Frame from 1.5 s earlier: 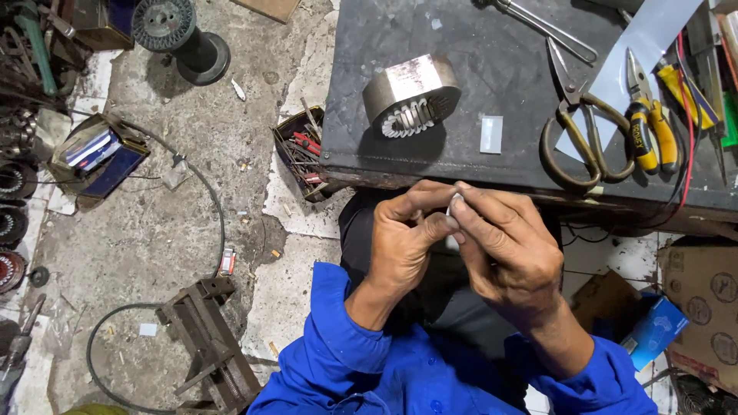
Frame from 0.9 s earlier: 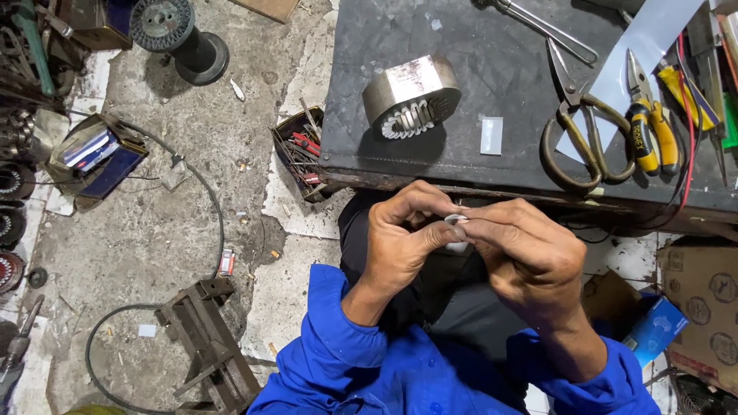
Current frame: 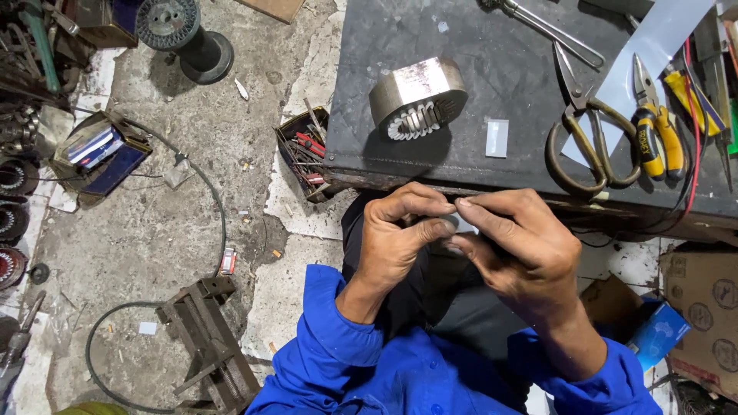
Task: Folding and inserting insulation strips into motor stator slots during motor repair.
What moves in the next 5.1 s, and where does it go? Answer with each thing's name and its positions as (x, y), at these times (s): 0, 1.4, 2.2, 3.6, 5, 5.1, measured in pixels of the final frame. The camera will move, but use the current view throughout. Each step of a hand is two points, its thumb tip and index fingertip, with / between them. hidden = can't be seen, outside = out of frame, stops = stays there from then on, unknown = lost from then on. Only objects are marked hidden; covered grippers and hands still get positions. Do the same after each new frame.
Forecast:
steel motor stator: (417, 98) (445, 64) (452, 65) (458, 83) (463, 82) (468, 82)
yellow-handled pliers: (652, 120) (652, 120) (652, 120) (652, 120) (663, 107) (664, 111)
left hand: (457, 226)/(451, 207) (459, 56)/(418, 61) (472, 61)/(427, 61) (456, 68)/(449, 63) (507, 59)/(456, 83) (517, 58)/(455, 78)
right hand: (458, 227)/(458, 206) (463, 111)/(460, 113) (458, 119)/(468, 141) (462, 121)/(471, 128) (638, 142)/(635, 120) (628, 144)/(631, 127)

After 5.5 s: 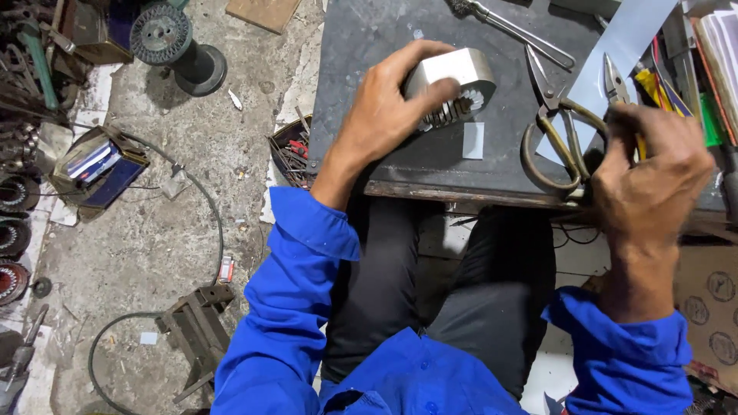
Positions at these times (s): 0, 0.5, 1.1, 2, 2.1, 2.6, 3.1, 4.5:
steel motor stator: (452, 86) (429, 91) stops
large metal scissors: (558, 120) (558, 120) (558, 117) outside outside (692, 104) (629, 49) (735, 108)
long translucent insulation strip: (608, 66) (608, 66) (608, 66) (608, 66) (606, 72) (602, 68) (584, 84) (571, 92)
small flat insulation piece: hidden hidden hidden hidden hidden (635, 89) hidden (683, 84)
left hand: (454, 82)/(453, 55) (427, 96)/(421, 68) (393, 104)/(405, 65) (566, 162)/(551, 117) (573, 150)/(561, 113) (524, 123)/(541, 99) (522, 135)/(521, 97) (497, 122)/(490, 116)
right hand: (619, 124)/(613, 106) (652, 97)/(658, 80) (564, 155)/(579, 132) (714, 160)/(709, 122) (705, 183)/(701, 138) (675, 134)/(693, 109) (632, 85)/(670, 66) (696, 88)/(689, 104)

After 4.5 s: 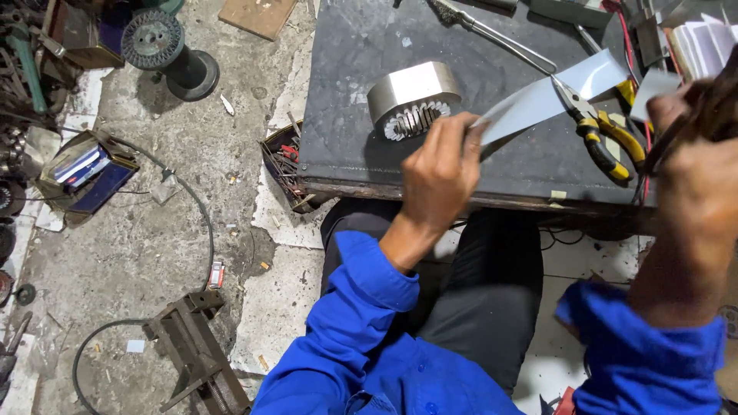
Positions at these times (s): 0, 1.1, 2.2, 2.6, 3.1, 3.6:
large metal scissors: (703, 115) (497, 207) (516, 210) stops
long translucent insulation strip: (548, 99) (507, 140) (548, 165) stops
small flat insulation piece: (654, 92) (408, 189) (438, 188) stops
left hand: (479, 128)/(472, 122) (409, 185)/(411, 177) (441, 188)/(437, 175) stops
right hand: (666, 96)/(661, 111) (448, 203)/(465, 212) (446, 195)/(464, 203) stops

